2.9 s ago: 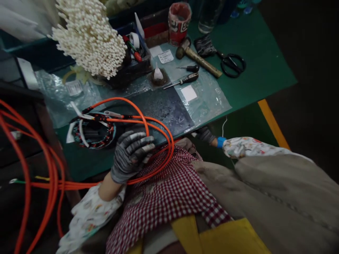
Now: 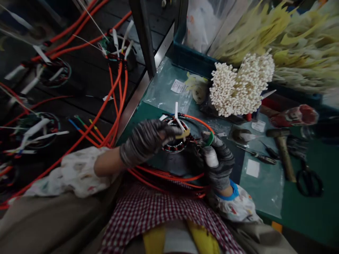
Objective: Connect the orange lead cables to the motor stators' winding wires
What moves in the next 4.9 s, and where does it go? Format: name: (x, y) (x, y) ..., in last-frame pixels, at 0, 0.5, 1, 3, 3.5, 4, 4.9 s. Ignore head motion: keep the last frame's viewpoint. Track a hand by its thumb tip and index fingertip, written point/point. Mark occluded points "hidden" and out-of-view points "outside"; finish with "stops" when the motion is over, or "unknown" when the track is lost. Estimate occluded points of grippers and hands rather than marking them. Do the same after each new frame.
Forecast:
motor stator with orange lead cables: (174, 135) (173, 134) (171, 129) (187, 143) (195, 141) (193, 139) (171, 131)
curved green circuit board: (210, 139) (195, 140) hidden (183, 160) (190, 157) (188, 155) (173, 145)
curved yellow insulation piece: (183, 134) (181, 146) hidden hidden hidden hidden hidden
left hand: (173, 127)/(176, 124) (171, 150)/(176, 144) (164, 134)/(165, 116) (184, 160)/(186, 138) (192, 158)/(199, 133) (188, 155)/(193, 131) (168, 147)/(171, 142)
right hand: (202, 145)/(201, 136) (189, 146)/(186, 135) (168, 146)/(164, 140) (194, 158)/(201, 141) unknown

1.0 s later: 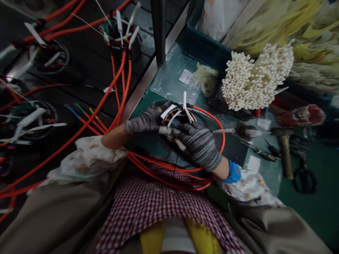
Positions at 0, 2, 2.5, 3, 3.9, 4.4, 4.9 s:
motor stator with orange lead cables: (177, 121) (192, 136) (201, 134) (198, 132) (177, 122) stops
curved green circuit board: hidden (187, 152) (195, 150) (192, 147) (179, 137) (180, 134) (177, 133)
left hand: (170, 125)/(172, 107) (188, 153)/(192, 131) (197, 151)/(207, 126) (193, 148)/(200, 124) (173, 139)/(176, 134) (176, 136)/(176, 134) (171, 135)/(177, 138)
right hand: (173, 138)/(169, 132) (199, 151)/(207, 135) unknown

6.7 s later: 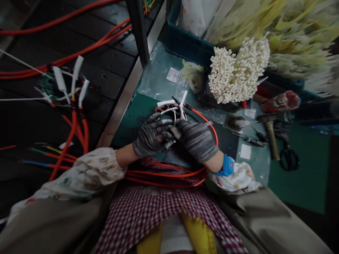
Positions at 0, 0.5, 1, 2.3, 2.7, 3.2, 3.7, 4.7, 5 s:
curved green circuit board: hidden hidden (175, 134) (169, 134) (172, 131) (175, 127) (176, 127) (176, 125) (175, 125)
thin white tie: hidden hidden hidden hidden hidden (180, 137) (171, 145) (168, 138) (168, 133)
left hand: (170, 139)/(170, 138) (170, 137)/(169, 138) (170, 139)/(171, 137) (151, 133)/(159, 132) (160, 133)/(161, 132) (162, 135)/(160, 131) (164, 138)/(163, 132) stops
right hand: (171, 128)/(173, 130) (176, 130)/(174, 129) (174, 141)/(172, 139) unknown

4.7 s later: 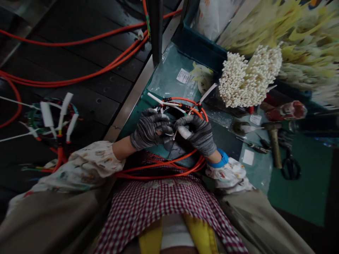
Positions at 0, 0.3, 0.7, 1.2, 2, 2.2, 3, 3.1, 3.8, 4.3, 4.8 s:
motor stator with orange lead cables: (174, 120) (174, 118) (172, 118) (172, 116) (176, 130) (178, 132) (193, 129) (196, 126) (189, 126) (189, 126) (192, 130)
curved green circuit board: (182, 125) (182, 124) (180, 125) (176, 126) (177, 144) (178, 145) (192, 138) stops
thin white tie: (174, 136) (174, 132) (175, 129) (169, 129) (177, 163) (178, 164) (194, 157) (198, 153) (181, 156) (178, 155) (183, 160)
small white glue bottle: (247, 128) (247, 128) (247, 128) (225, 138) (187, 156) (186, 155) (212, 143) (210, 140) (258, 122) (251, 129) (251, 129)
left hand: (169, 135)/(170, 132) (169, 135)/(170, 132) (169, 135)/(170, 132) (162, 112)/(164, 103) (167, 138)/(167, 127) (168, 142)/(171, 131) (200, 121)/(195, 111) (205, 116)/(200, 107) (191, 122)/(191, 105) (188, 127)/(192, 106) (193, 124)/(198, 113)
right hand: (177, 128)/(176, 127) (173, 141)/(173, 138) (179, 117)/(176, 119) unknown

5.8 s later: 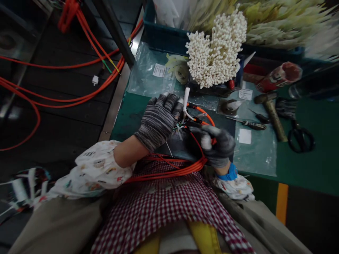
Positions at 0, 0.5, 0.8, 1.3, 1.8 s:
thin white tie: (169, 149) (176, 146) (173, 146) (171, 148) (170, 150)
left hand: (177, 117)/(181, 104) (181, 116)/(187, 98) (180, 111)/(188, 101) (178, 114)/(183, 102) (177, 117)/(184, 105)
right hand: (201, 131)/(200, 127) (179, 115)/(191, 92) (179, 120)/(186, 99) (180, 131)/(186, 135) (179, 128)/(178, 132)

